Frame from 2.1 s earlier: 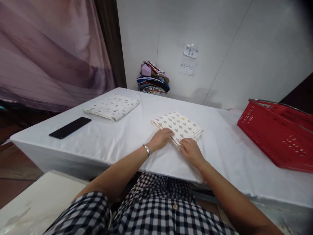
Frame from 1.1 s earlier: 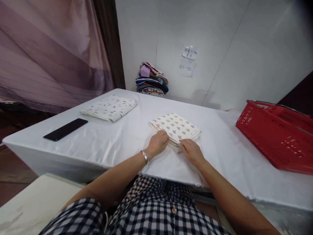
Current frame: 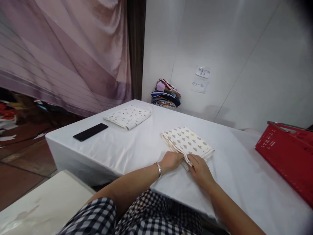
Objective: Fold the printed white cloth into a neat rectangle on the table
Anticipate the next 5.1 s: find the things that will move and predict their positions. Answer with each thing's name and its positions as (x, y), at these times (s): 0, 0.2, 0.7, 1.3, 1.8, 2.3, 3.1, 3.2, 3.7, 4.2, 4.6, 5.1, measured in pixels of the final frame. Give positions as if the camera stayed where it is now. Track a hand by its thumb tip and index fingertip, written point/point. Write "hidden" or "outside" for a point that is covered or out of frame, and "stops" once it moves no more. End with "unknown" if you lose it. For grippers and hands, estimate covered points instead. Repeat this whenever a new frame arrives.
left hand: (183, 159)/(183, 160) (184, 157)/(185, 160) (183, 157)/(186, 159) (165, 139)/(167, 138) (164, 136)/(163, 136) (163, 136)/(165, 138) (163, 136)/(163, 135) stops
right hand: (192, 164)/(186, 156) (190, 162)/(186, 153) (194, 161)/(188, 155) (191, 160)/(188, 155) (191, 163)/(189, 154) (179, 136)/(177, 134) (167, 134)/(164, 135) (167, 134)/(164, 135) (167, 135)/(163, 136) (165, 133)/(162, 133) (173, 130)/(173, 129) (176, 127)/(177, 125)

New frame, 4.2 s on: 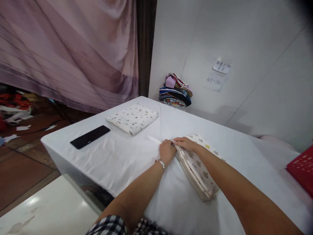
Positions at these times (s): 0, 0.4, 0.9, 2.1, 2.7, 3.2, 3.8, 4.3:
left hand: (174, 145)/(174, 146) (173, 146)/(173, 147) (173, 146)/(172, 146) (169, 142)/(171, 138) (169, 144)/(171, 136) (171, 143)/(174, 138) stops
right hand: (175, 143)/(172, 142) (184, 138)/(184, 136) (189, 135)/(189, 132) (194, 134)/(196, 133) (183, 163)/(180, 151) (191, 168)/(182, 153) (195, 172)/(186, 156) (201, 182)/(188, 160)

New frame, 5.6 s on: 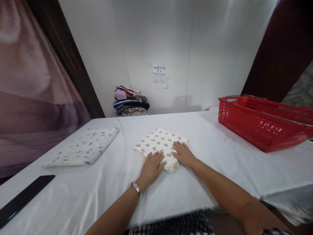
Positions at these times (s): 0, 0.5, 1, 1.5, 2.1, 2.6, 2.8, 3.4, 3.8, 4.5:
cream cloth with gray mushroom print: (162, 146) (164, 148) (169, 146) (168, 146) stops
left hand: (163, 164)/(166, 157) (143, 146)/(142, 142) (153, 152)/(150, 145) (156, 155)/(157, 150) (163, 158)/(164, 157) (164, 160)/(165, 157) (163, 157)/(165, 157) stops
right hand: (171, 153)/(171, 146) (182, 143)/(183, 137) (178, 137)/(178, 130) (179, 151)/(175, 151) (180, 161)/(177, 160) (181, 160)/(176, 157) (181, 160)/(177, 158) (181, 161)/(176, 161) (168, 165)/(166, 152) (183, 139)/(185, 141)

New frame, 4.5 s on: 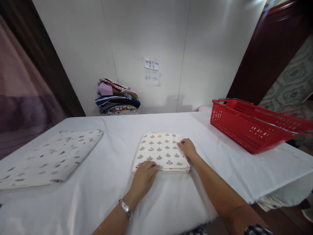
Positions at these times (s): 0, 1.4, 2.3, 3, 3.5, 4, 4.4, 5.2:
cream cloth with gray mushroom print: (161, 151) (160, 151) (161, 152) (162, 152) (166, 150) (168, 149) (165, 150) (174, 158)
left hand: (157, 170)/(161, 168) (185, 168)/(185, 171) (187, 173)/(188, 173) (141, 158)/(139, 155) (152, 157)/(150, 150) (155, 144)/(151, 138) (153, 140)/(151, 137) (153, 163)/(151, 160)
right hand: (179, 143)/(180, 145) (181, 134)/(181, 138) (170, 143)/(172, 137) (175, 176)/(168, 163) (176, 167)/(171, 155) (159, 177)/(157, 160) (181, 150)/(181, 144) (172, 138)/(168, 133)

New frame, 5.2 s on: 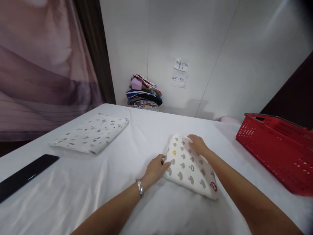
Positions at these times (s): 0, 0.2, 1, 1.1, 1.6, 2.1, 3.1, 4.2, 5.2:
cream cloth with gray mushroom print: (190, 164) (189, 162) (187, 162) (187, 161) (186, 160) (188, 160) (191, 158) (194, 159) (194, 158)
left hand: (169, 163)/(166, 158) (169, 164)/(166, 157) (170, 167)/(166, 158) (170, 165)/(166, 158) (168, 164)/(166, 159) (167, 164)/(166, 158) (168, 157)/(170, 157) (176, 138)/(174, 139) (177, 136)/(176, 137)
right hand: (190, 143)/(187, 137) (177, 146)/(179, 138) (173, 143)/(175, 138) (172, 142)/(173, 138) (170, 142)/(173, 137) (184, 187)/(184, 170) (190, 167)/(188, 158) (179, 180)/(176, 165) (178, 182)/(176, 168)

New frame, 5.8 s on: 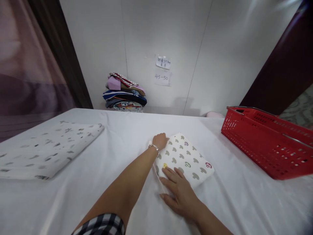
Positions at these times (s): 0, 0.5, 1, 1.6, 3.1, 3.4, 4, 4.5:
cream cloth with gray mushroom print: (181, 161) (180, 162) (179, 163) (178, 163) (168, 155) (171, 157) stops
left hand: (168, 138)/(165, 139) (167, 137)/(164, 138) (168, 135)/(165, 138) (172, 135)/(169, 137) (148, 145)/(145, 143) (149, 150)/(149, 154) (148, 168)/(143, 178) (146, 175)/(139, 181)
right hand: (163, 198)/(158, 180) (163, 198)/(158, 180) (181, 170)/(181, 161) (179, 171)/(179, 161) (189, 158)/(193, 148) (195, 158)/(192, 152) (168, 175)/(164, 172) (155, 168)/(147, 166)

